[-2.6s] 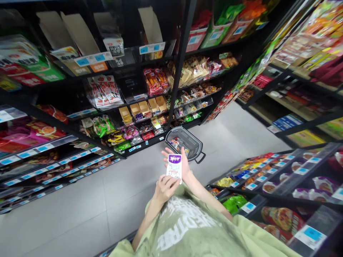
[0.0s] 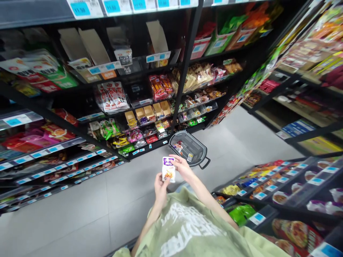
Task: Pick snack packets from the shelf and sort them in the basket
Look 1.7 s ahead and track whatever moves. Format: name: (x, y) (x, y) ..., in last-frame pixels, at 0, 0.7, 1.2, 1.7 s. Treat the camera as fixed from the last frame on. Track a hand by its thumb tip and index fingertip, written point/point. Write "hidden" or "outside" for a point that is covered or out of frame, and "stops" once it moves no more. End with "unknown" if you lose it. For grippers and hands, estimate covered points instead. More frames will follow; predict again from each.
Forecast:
white snack packet with purple top: (169, 169) (163, 173) (164, 176) (154, 166)
left hand: (169, 177)/(166, 174) (162, 178)/(161, 177) (163, 179)/(163, 180) unknown
right hand: (171, 160)/(169, 156) (167, 164)/(166, 161) (169, 166)/(168, 165) (155, 160)/(156, 162)

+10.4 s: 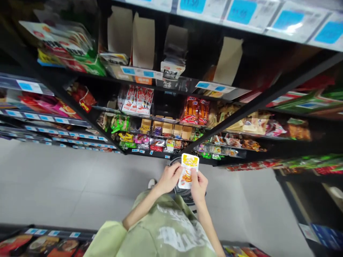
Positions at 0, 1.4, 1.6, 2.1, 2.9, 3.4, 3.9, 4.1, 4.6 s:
white snack packet with yellow top: (188, 171) (171, 181) (174, 183) (181, 178) (181, 175) (177, 172) (177, 166) (172, 167) (171, 175)
left hand: (183, 167)/(182, 174) (169, 172)/(174, 175) (171, 175)/(174, 179) (178, 178)/(179, 181) (176, 174)/(179, 179) (174, 171)/(176, 175) (177, 176)/(177, 166) (171, 169)/(173, 167) (169, 170)/(172, 171)
right hand: (192, 170)/(188, 175) (178, 176)/(174, 185) (179, 179)/(177, 189) (188, 175)/(182, 183) (186, 174)/(180, 183) (182, 173)/(179, 179) (174, 176)/(176, 183) (169, 178)/(168, 178) (176, 171)/(175, 175)

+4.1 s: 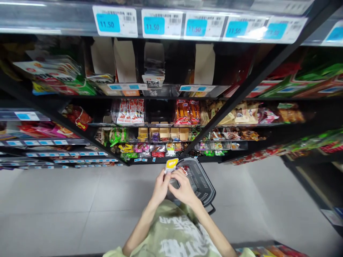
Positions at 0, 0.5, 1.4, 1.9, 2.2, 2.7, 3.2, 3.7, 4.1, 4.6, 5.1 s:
white snack packet with yellow top: (170, 170) (171, 178) (176, 180) (174, 182) (174, 183) (175, 182) (174, 175) (172, 174) (163, 176) (137, 135) hidden
left hand: (170, 172)/(172, 170) (168, 174)/(172, 173) (171, 174)/(169, 183) (170, 172)/(169, 179) (170, 171)/(171, 179) (170, 171)/(172, 176) (178, 180)/(176, 169) (171, 175)/(170, 170) (163, 177)/(166, 178) (135, 137)/(138, 134) (140, 130)/(141, 129)
right hand: (170, 182)/(169, 181) (176, 173)/(175, 177) (180, 169)/(181, 180) (179, 173)/(181, 184) (179, 172)/(181, 182) (179, 171)/(181, 181) (182, 169)/(179, 170) (179, 170)/(177, 171) (168, 177)/(165, 178) (171, 178)/(167, 180) (178, 174)/(174, 176)

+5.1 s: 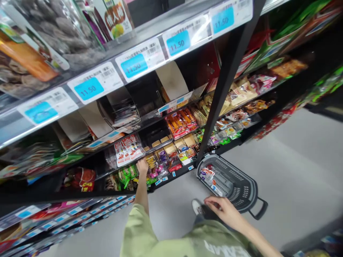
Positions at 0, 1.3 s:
right hand: (207, 202)/(204, 205) (217, 198)/(211, 198)

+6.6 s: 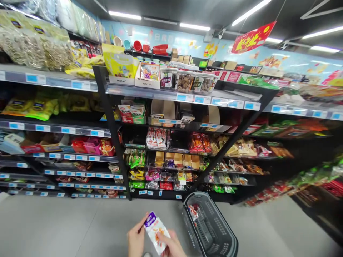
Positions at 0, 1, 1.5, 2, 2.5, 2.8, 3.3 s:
white snack packet with purple top: (157, 232) (179, 221) (175, 218) (176, 216) (176, 212) (173, 214) (177, 218)
left hand: (147, 223)/(148, 215) (175, 236)/(175, 237) (170, 232)/(171, 232) (170, 220)/(170, 228) (170, 216)/(171, 218) (169, 217)/(171, 218) (171, 220)/(172, 223)

